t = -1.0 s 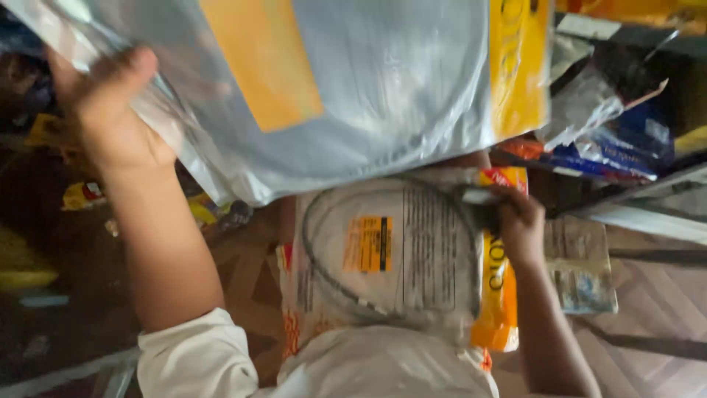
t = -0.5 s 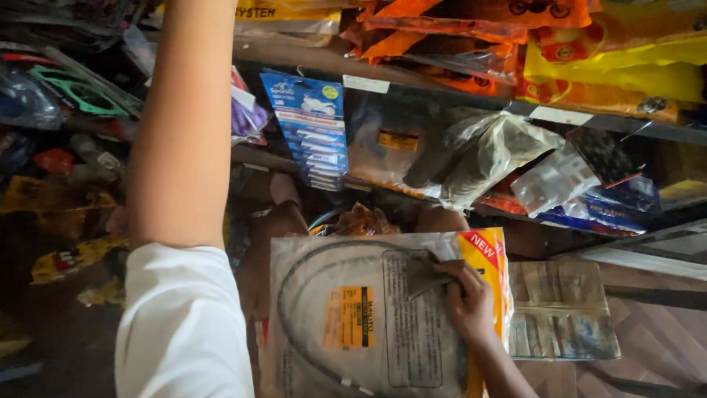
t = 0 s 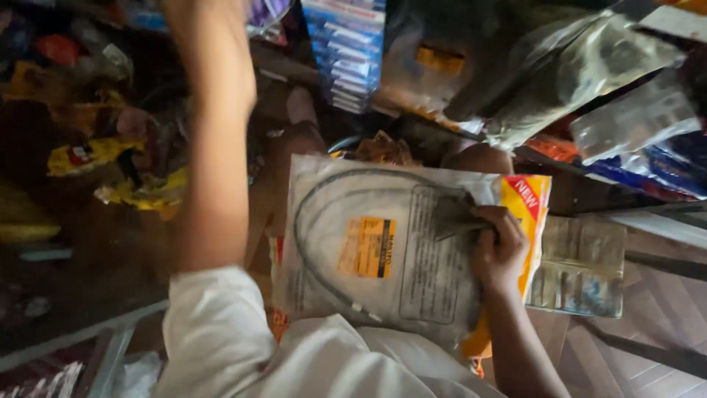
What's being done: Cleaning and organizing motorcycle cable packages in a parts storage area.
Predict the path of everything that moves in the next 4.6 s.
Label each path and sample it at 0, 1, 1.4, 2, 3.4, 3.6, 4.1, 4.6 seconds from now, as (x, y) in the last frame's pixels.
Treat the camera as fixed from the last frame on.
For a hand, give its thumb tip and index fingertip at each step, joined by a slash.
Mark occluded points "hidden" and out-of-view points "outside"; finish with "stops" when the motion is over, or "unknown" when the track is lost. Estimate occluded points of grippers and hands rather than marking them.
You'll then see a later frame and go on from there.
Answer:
Makoto cable package with red NEW corner: (407, 250) (391, 268) (385, 273) (411, 276) (407, 266) (415, 263) (413, 271) (420, 268)
dark grey wiping cloth: (457, 219) (470, 233) (472, 229) (387, 261) (350, 289) (364, 283) (335, 266) (370, 217)
left hand: (242, 22)/(245, 20) (288, 236)/(277, 227) (296, 239)/(274, 217) (313, 242)/(330, 229) (282, 229)/(319, 210) (291, 229)/(325, 213) (275, 242)/(306, 217) (289, 238)/(325, 220)
right hand: (491, 233)/(478, 211) (505, 252)/(504, 239) (507, 250)/(504, 238) (391, 280)/(390, 254) (348, 300)/(356, 272) (319, 295)/(338, 252) (307, 283)/(283, 247) (336, 230)/(329, 196)

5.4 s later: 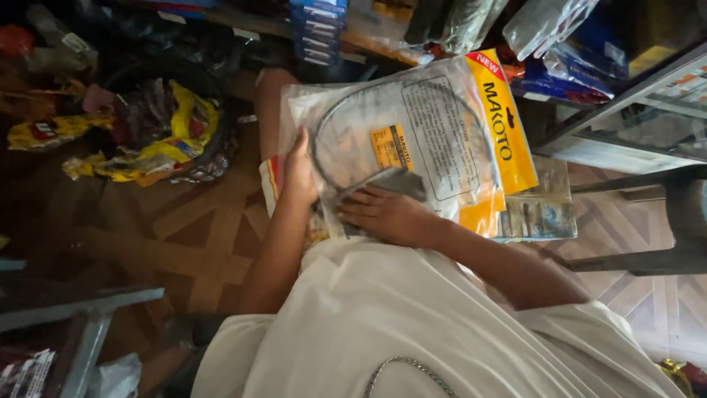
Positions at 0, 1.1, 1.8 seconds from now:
dark grey wiping cloth: (389, 188) (344, 119) (399, 177)
right hand: (372, 229)/(341, 208) (337, 137)/(319, 108) (379, 218)/(360, 186)

